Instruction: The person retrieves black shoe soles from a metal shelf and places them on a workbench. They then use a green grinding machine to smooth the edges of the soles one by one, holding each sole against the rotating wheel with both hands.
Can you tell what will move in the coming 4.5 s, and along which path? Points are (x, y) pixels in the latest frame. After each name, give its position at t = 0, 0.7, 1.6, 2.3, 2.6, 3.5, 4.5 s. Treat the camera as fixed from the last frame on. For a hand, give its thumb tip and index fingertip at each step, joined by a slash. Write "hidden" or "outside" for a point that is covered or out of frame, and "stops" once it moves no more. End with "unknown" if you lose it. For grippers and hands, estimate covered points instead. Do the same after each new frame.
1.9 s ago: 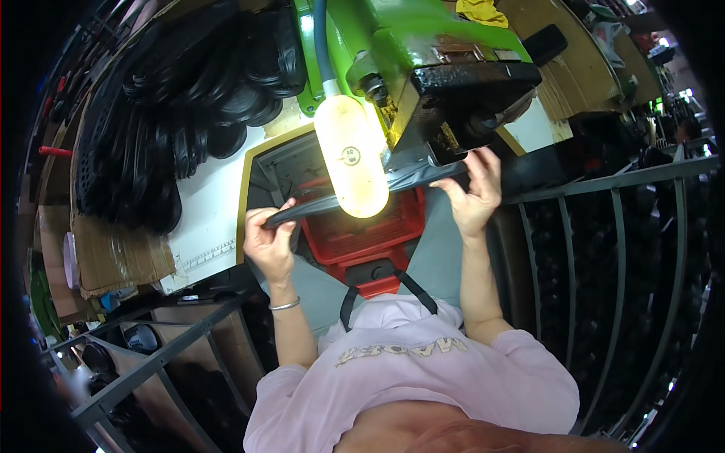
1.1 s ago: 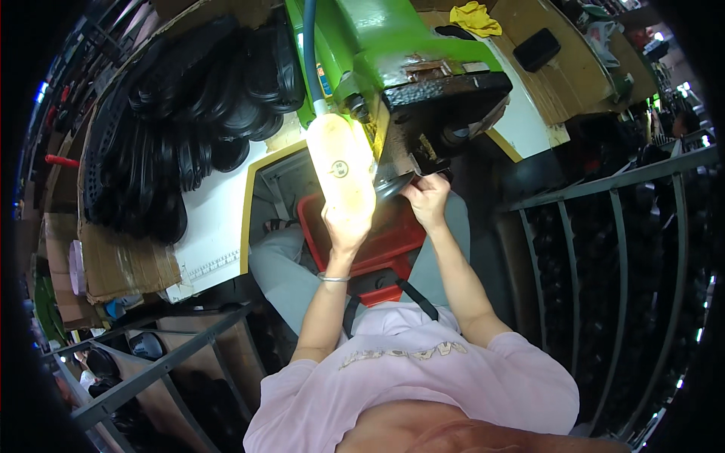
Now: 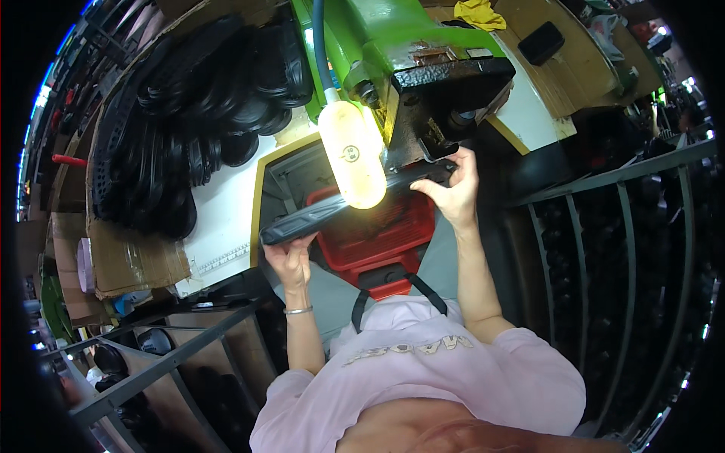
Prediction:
black shoe sole: (360, 199) (530, 126) (471, 25) stops
black shoe sole: hidden hidden (256, 72) (427, 185) (407, 178) (382, 186) (390, 183)
left hand: (301, 239)/(280, 220) (300, 156)/(296, 140) (240, 116)/(213, 108) (386, 229)/(359, 209) (365, 211)/(340, 200) (339, 215)/(325, 203) (408, 184)/(383, 175)
right hand: (415, 181)/(443, 152) (510, 178)/(503, 145) (495, 129)/(504, 121) (488, 164)/(503, 135) (459, 164)/(487, 131) (396, 183)/(416, 160) (399, 185)/(373, 179)

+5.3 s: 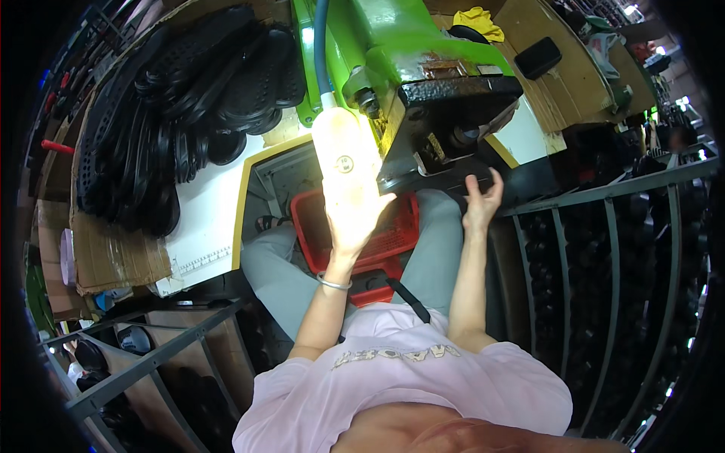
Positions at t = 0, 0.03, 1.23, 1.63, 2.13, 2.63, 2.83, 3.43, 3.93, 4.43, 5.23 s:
black shoe sole: (421, 181) (422, 181) (333, 214) (381, 191) (399, 191) (400, 187) (356, 205) (458, 213) (484, 63) (488, 52) (488, 52)
black shoe sole: hidden hidden hidden hidden hidden hidden hidden hidden (238, 124) (372, 220) (334, 209)
left hand: (382, 200)/(362, 178) (382, 200)/(363, 178) (279, 247)/(270, 241) (370, 201)/(353, 189) (386, 205)/(360, 187) (340, 222)/(316, 203) (296, 237)/(277, 221) (342, 233)/(343, 217) (222, 168)/(211, 156) (322, 265)/(306, 245) (284, 247)/(262, 227)
right hand: (464, 178)/(484, 169) (469, 176)/(491, 166) (381, 202)/(405, 170) (382, 199)/(399, 168) (428, 188)/(437, 180) (455, 172)/(479, 162) (413, 185)/(443, 164) (466, 249)/(469, 202) (504, 76)/(507, 66) (446, 200)/(456, 160) (396, 188)/(435, 148)

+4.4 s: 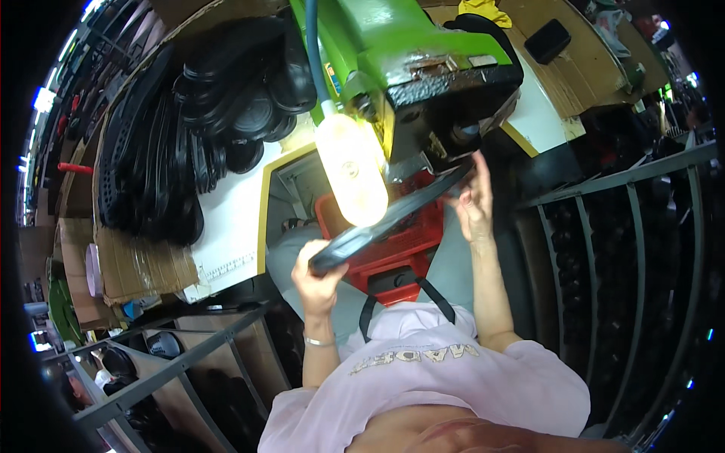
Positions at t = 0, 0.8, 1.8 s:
black shoe sole: (392, 217) (353, 209) (401, 191)
left hand: (345, 265)/(327, 246) (306, 249)/(283, 231) (393, 197)/(379, 188)
right hand: (466, 193)/(474, 151) (415, 183)/(451, 140) (419, 199)/(417, 187)

